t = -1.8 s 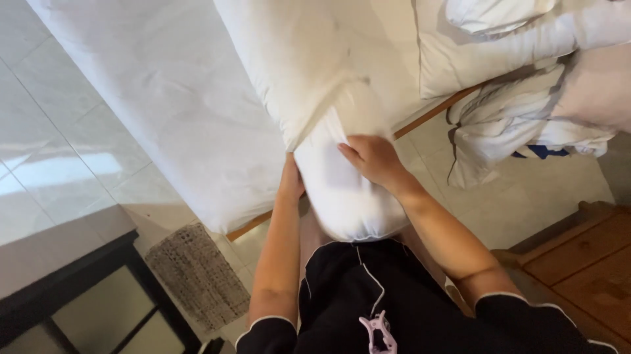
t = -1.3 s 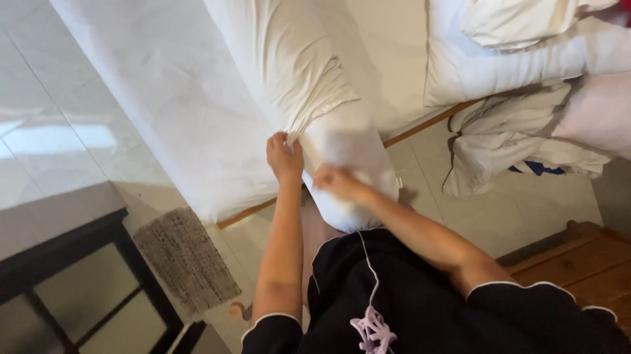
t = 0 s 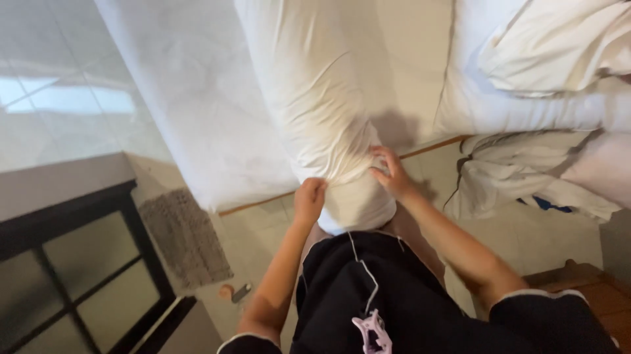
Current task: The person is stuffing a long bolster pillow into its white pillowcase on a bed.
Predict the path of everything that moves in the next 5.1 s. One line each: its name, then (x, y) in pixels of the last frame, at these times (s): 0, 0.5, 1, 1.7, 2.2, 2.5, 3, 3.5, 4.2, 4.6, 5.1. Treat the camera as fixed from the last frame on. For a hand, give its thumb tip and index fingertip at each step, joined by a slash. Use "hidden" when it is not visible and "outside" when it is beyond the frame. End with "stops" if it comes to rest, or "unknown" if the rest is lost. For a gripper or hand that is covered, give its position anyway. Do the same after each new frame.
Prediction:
long white bolster pillow: (355, 202) (347, 200) (333, 164) (334, 173) (347, 176) (349, 175) (327, 167) (333, 193) (343, 193) (348, 188) (342, 199)
white bolster pillowcase: (308, 88) (293, 73) (271, 66) (282, 83) (297, 93) (299, 93) (294, 96) (318, 127) (308, 125) (298, 121) (281, 121)
left hand: (328, 186)/(327, 184) (314, 168)/(298, 156) (271, 137)/(268, 134) (313, 141)/(274, 139) (315, 131)/(274, 136) (315, 131)/(278, 139) (360, 186)/(322, 163) (338, 178)/(319, 168) (326, 181)/(294, 171) (320, 185)/(292, 174) (307, 195)/(277, 189)
right hand: (372, 168)/(375, 153) (364, 172)/(365, 177) (291, 179)/(299, 179) (319, 107)/(322, 101) (342, 128)/(340, 122) (343, 128)/(344, 126) (320, 135)/(318, 124) (340, 166)/(343, 164) (349, 164)/(352, 157) (351, 134)/(348, 128) (354, 150)/(352, 153)

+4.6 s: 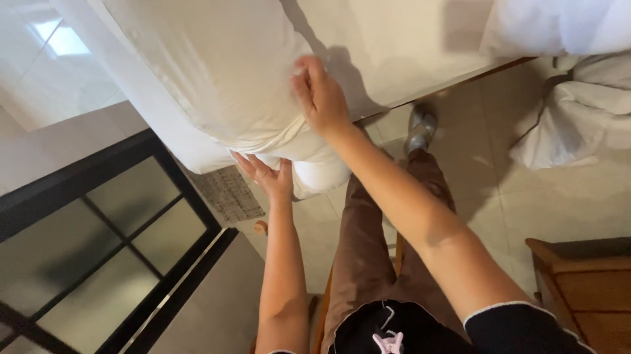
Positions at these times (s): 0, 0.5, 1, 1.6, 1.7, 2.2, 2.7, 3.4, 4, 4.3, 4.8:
long white bolster pillow: (315, 165) (318, 173) (303, 178) (328, 127) (301, 129) (300, 115) (298, 121) (300, 118) (299, 110) (295, 114) (314, 157)
white bolster pillowcase: (222, 71) (213, 70) (207, 51) outside outside outside (237, 10) outside outside outside (249, 12)
left hand: (291, 153)/(242, 146) (279, 165)/(240, 159) (235, 153)/(213, 156) (247, 108)/(261, 100) (255, 118)/(261, 108) (340, 139)/(288, 97) (326, 134)/(274, 97) (238, 75)/(222, 52) (238, 48)/(223, 23) (227, 23)/(228, 27) (288, 141)/(284, 138)
right hand: (292, 90)/(299, 75) (323, 107)/(324, 109) (306, 100)/(303, 105) (237, 109)/(258, 117) (252, 98)/(253, 94) (288, 36)/(279, 24) (306, 92)/(297, 72) (266, 28)/(263, 15) outside outside (328, 93)/(327, 97)

